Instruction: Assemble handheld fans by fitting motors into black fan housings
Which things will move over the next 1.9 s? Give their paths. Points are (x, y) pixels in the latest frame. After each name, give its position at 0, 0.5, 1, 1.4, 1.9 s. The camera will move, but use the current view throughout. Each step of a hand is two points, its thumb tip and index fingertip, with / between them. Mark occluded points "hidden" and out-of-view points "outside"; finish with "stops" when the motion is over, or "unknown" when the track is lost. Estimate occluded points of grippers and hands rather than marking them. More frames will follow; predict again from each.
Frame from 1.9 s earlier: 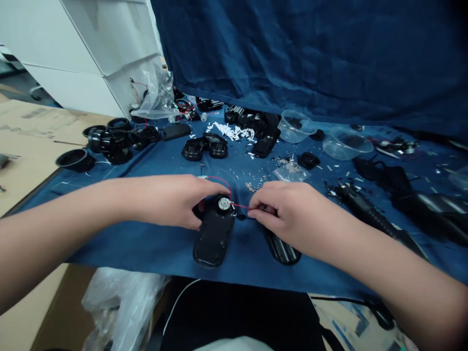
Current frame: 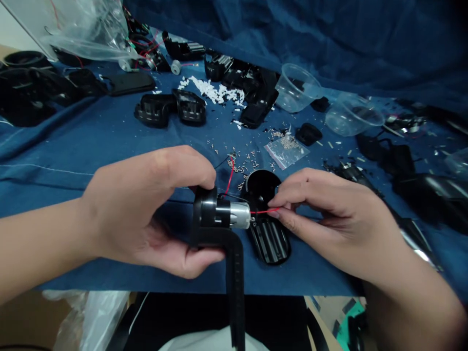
black fan cover with wired motor: (224, 234) (222, 228) (221, 221) stops
black ribbed fan housing: (267, 218) (267, 218) (267, 218) (267, 218) (261, 209)
left hand: (213, 222)/(230, 168) (207, 231)/(211, 184) unknown
right hand: (279, 207)/(272, 212) (288, 211)/(271, 217) (280, 217)/(263, 223) (279, 221)/(269, 224) (277, 218)/(269, 222)

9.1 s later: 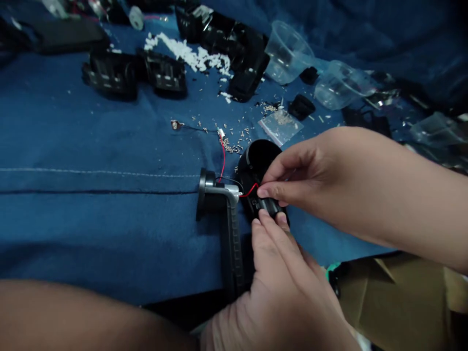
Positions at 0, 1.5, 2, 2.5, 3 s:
black ribbed fan housing: (263, 195) (282, 204) stops
left hand: (295, 282)/(299, 256) (209, 133)/(209, 131) (220, 104)/(213, 111) (267, 125)/(268, 152) (321, 127)/(292, 168)
right hand: (264, 187)/(271, 194) (271, 145)/(261, 149) (275, 142)/(265, 150) (290, 137)/(274, 114) (294, 141)/(275, 144)

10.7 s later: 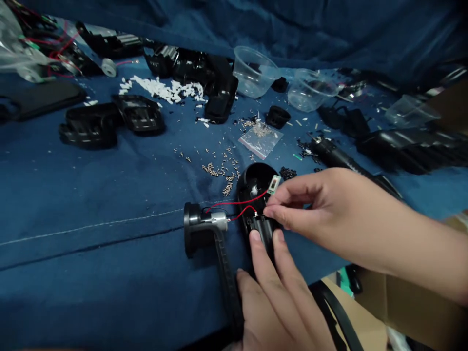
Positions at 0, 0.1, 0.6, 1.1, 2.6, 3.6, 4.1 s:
left hand: (289, 283)/(277, 251) (287, 283)/(276, 251) (304, 293)/(286, 256) (306, 294)/(287, 256) (287, 288)/(276, 251) (286, 280)/(275, 248) (283, 278)/(274, 245)
right hand: (268, 210)/(272, 221) (264, 209)/(271, 218) (260, 209)/(274, 216) (270, 181)/(256, 175) (277, 191)/(270, 172) (281, 195)/(278, 199) (279, 203)/(277, 201)

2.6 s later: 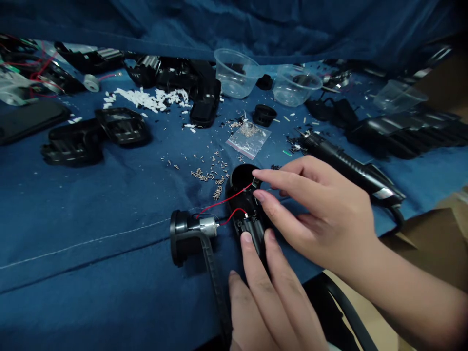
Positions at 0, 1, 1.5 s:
left hand: (285, 286)/(271, 250) (284, 278)/(271, 247) (282, 276)/(270, 244)
right hand: (263, 192)/(255, 174) (267, 195)/(264, 199) (267, 203)/(264, 201)

